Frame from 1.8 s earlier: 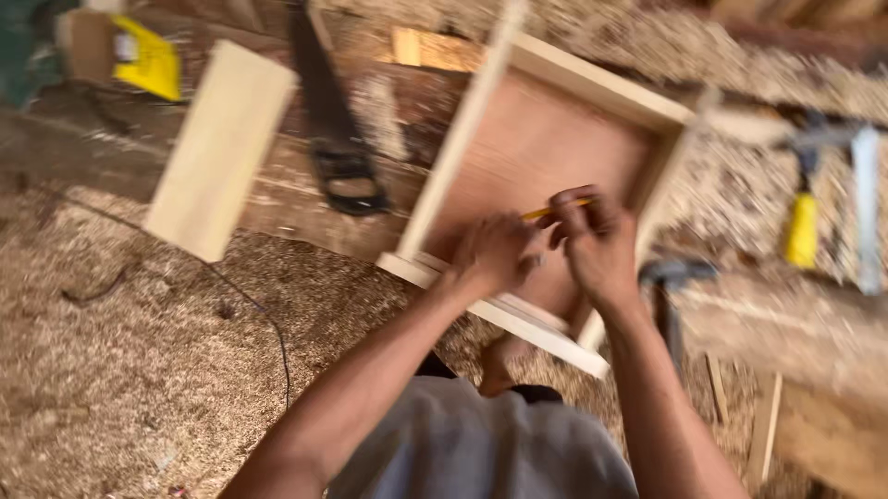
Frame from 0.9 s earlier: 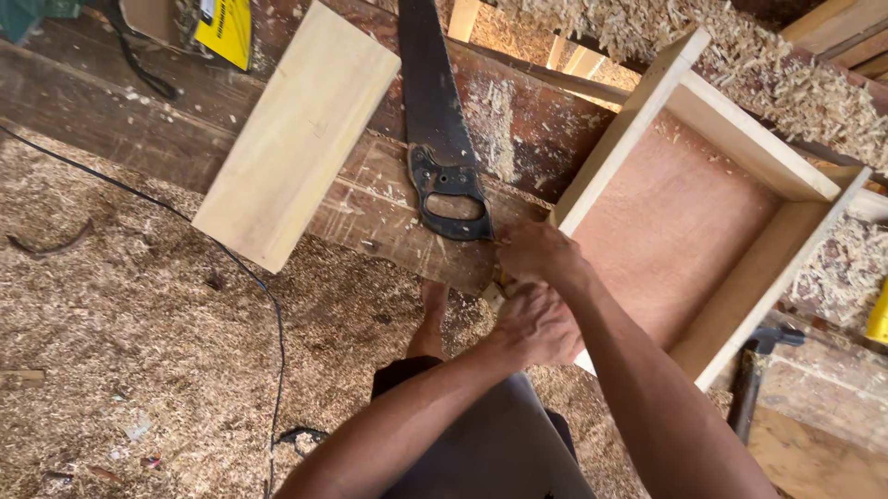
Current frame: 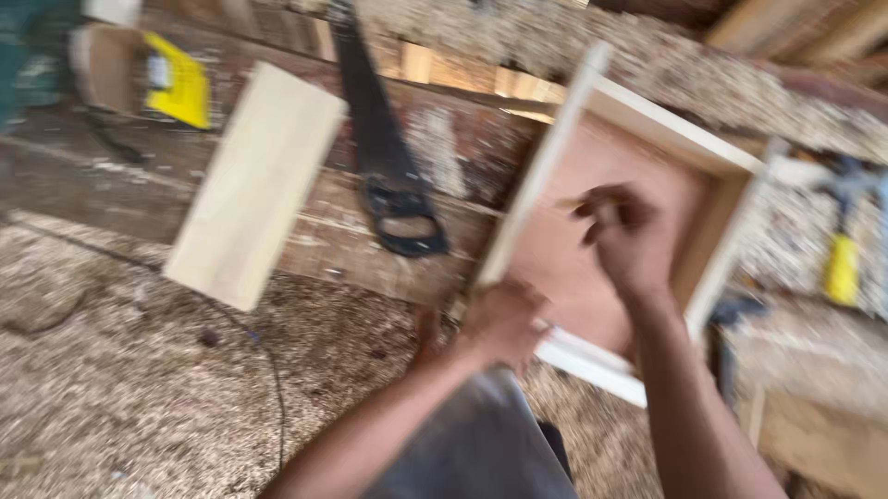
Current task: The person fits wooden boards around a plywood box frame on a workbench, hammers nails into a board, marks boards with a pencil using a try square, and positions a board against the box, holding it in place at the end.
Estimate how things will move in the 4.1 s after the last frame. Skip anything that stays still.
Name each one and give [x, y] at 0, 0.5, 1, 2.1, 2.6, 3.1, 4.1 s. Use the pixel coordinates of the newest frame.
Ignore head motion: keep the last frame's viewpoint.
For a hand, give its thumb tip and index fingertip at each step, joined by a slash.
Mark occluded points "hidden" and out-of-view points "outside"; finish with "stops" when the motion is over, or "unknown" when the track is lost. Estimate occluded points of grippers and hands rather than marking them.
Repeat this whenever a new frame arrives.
yellow pencil: [572, 204] [757, 330] [759, 349] stops
claw hammer: [726, 347] [726, 347] [716, 343] [695, 341] [637, 315] [627, 296] [545, 456]
narrow cracked board with nails: [562, 352] [547, 343] [520, 332] [527, 349] [477, 331] [478, 306] [455, 342]
left hand: [546, 335]/[530, 314] [620, 397]/[623, 355] [570, 376]/[576, 332] [582, 363]/[575, 332] [513, 343]/[468, 324] [515, 328]/[451, 288] [503, 366]/[443, 307]
right hand: [598, 201]/[590, 199] [755, 332]/[754, 327] [684, 361]/[706, 345] [694, 340]/[680, 322] [636, 318]/[621, 295] [622, 297]/[622, 275] [555, 434]/[536, 411]

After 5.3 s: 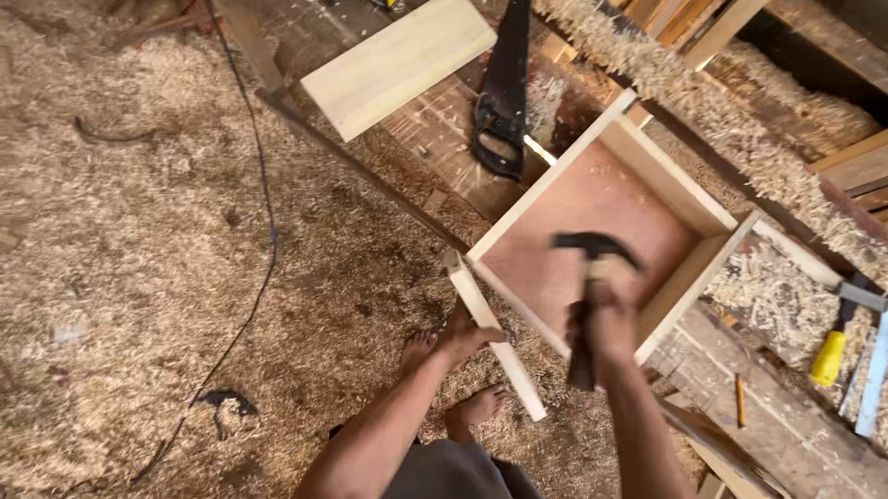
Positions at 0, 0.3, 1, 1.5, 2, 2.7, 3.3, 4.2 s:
claw hammer: [594, 284] [534, 301] [572, 313] [573, 329] [566, 307] [566, 293] [587, 277] outside
narrow cracked board with nails: [495, 337] [499, 342] [532, 322] [498, 281] [497, 284] [435, 289] [441, 250] [617, 365]
left hand: [510, 335]/[497, 297] [511, 345]/[497, 299] [547, 311]/[508, 261] [505, 314]/[489, 252] [504, 301]/[481, 260] [447, 312]/[441, 254] [445, 272]/[453, 228] [650, 345]/[638, 340]
right hand: [597, 293]/[578, 299] [538, 310]/[530, 294] [574, 327]/[586, 312] [572, 342]/[586, 332] [568, 317]/[582, 315] [562, 315]/[577, 308] [573, 295]/[589, 292] outside/[866, 403]

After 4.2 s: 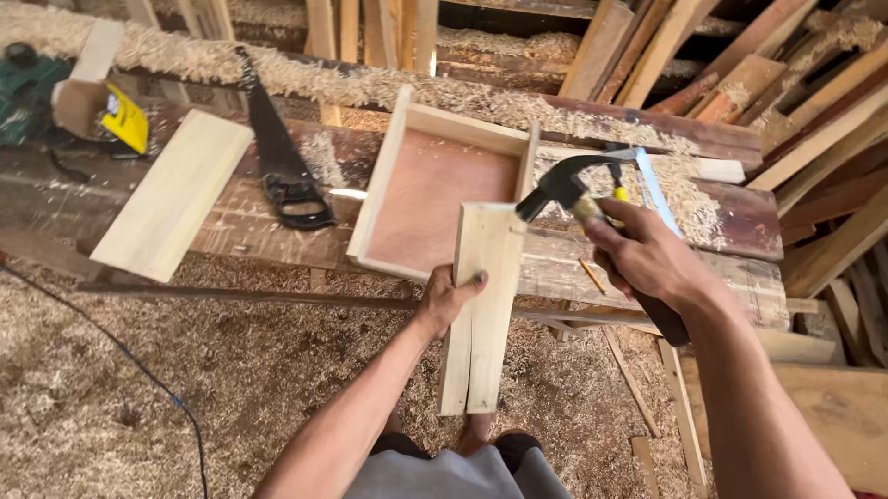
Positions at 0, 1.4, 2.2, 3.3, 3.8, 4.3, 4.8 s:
claw hammer: [599, 225] outside [839, 218] [847, 207] outside [880, 260] outside
narrow cracked board with nails: [481, 308] [718, 254] [741, 239] [736, 239] [728, 210] [712, 209] [743, 180]
left hand: [487, 278]/[487, 280] [749, 210]/[705, 195] [762, 234]/[737, 186] [759, 234]/[740, 188] [727, 190]/[686, 156] [728, 259]/[757, 216] [764, 212]/[784, 161]
right hand: [596, 222]/[586, 227] [862, 335]/[852, 344] [789, 238]/[789, 239] [803, 221]/[808, 222] [856, 245]/[849, 250] [844, 265]/[834, 271] [881, 254]/[873, 257]

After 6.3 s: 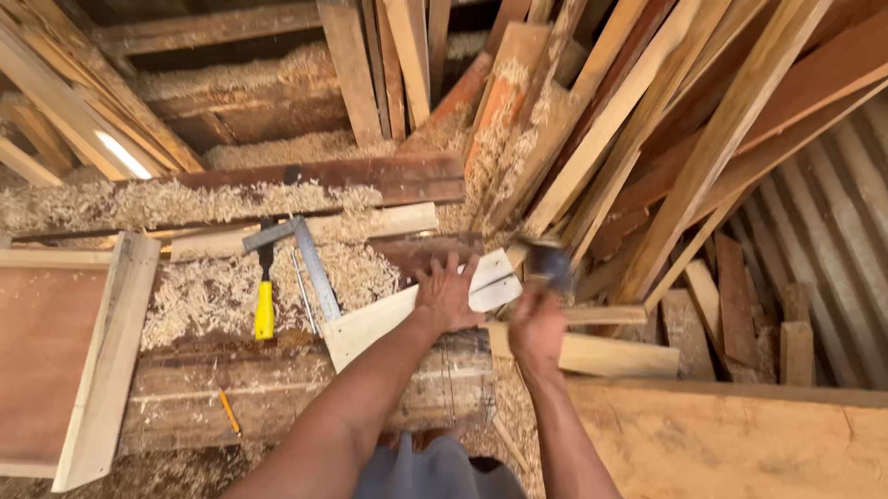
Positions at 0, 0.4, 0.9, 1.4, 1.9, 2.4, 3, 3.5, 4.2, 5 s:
yellow pencil: [229, 410] [229, 410] [229, 410] [229, 410] [229, 410] [229, 410] [170, 357] hidden hidden hidden
claw hammer: [541, 284] [520, 277] [530, 295] [480, 309] [472, 332] [391, 390] stops
narrow cracked board with nails: [420, 310] [418, 310] [418, 300] [419, 325] [332, 308] [174, 387] [48, 482] outside outside outside
left hand: [480, 325]/[474, 254] [479, 325]/[471, 253] [465, 297]/[439, 241] [437, 327]/[399, 286] [366, 348]/[341, 274] [225, 403]/[189, 342] [110, 486]/[64, 433] outside outside outside
right hand: [532, 276]/[541, 272] [512, 288]/[534, 272] [522, 296]/[524, 296] [484, 309]/[494, 305] [481, 339]/[495, 330] [285, 386]/[297, 372] [218, 334]/[209, 321] [19, 337]/[32, 348] outside outside

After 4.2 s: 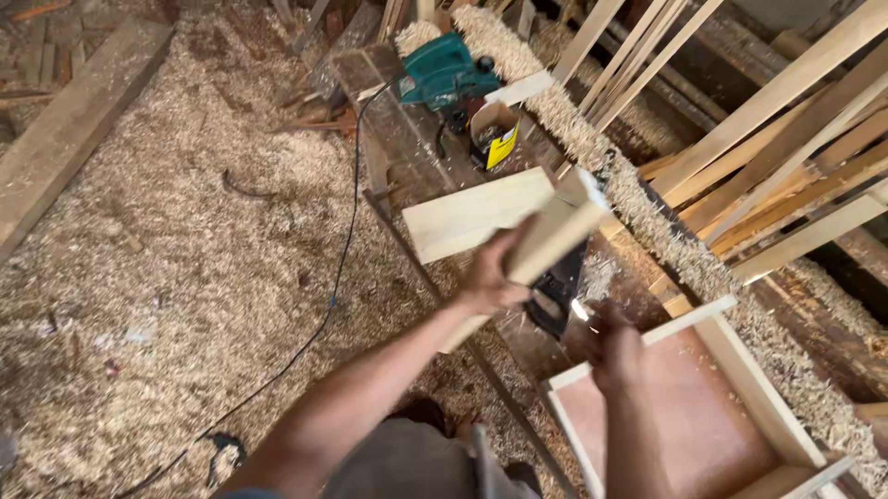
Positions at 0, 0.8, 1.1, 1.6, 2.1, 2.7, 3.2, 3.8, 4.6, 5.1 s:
narrow cracked board with nails: [534, 256] [421, 183] [421, 201] [436, 232] [561, 337] outside outside outside outside outside
wide pale wooden board: [475, 215] [491, 225] [493, 233] [496, 232] [631, 444] outside outside outside outside outside
left hand: [527, 295]/[533, 216] [412, 195]/[449, 166] [414, 203]/[447, 199] [425, 227]/[462, 240] [552, 328]/[596, 358] outside outside outside outside outside
right hand: [609, 309]/[590, 305] [473, 228]/[527, 265] [485, 231]/[508, 269] [528, 245]/[527, 261] [677, 491]/[664, 485] outside outside outside outside outside

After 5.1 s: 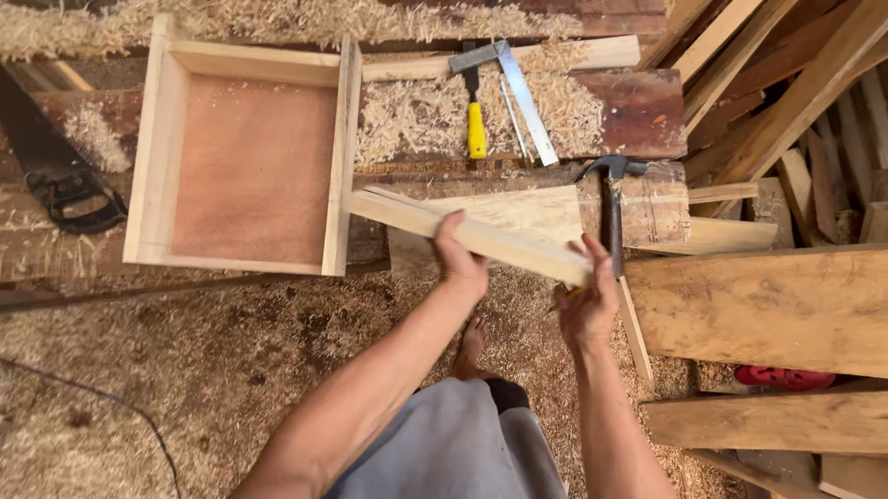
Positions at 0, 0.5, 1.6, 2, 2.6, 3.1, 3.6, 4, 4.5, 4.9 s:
narrow cracked board with nails: [472, 237] [479, 236] [461, 99] [478, 225] [469, 227] [471, 225] [474, 220] [572, 142] [712, 116] [625, 128]
wide pale wooden board: [506, 222] [506, 222] [506, 222] [506, 222] [489, 249] [482, 255] [459, 257] [475, 230] [471, 167] [479, 166]
left hand: [460, 211]/[459, 212] [449, 271]/[434, 250] [464, 104]/[443, 95] [458, 273]/[458, 276] [392, 273]/[364, 233] [396, 262]/[368, 230] [395, 259]/[364, 230] [487, 283]/[502, 202] [474, 169]/[488, 149] [450, 160]/[478, 150]
right hand: [611, 258]/[588, 236] [585, 230]/[577, 234] [549, 190]/[586, 124] [552, 254]/[569, 177] [552, 244]/[563, 218] [551, 242]/[571, 214] [496, 261]/[503, 182] [558, 192]/[578, 188] [666, 171]/[668, 165] [603, 179]/[611, 164]

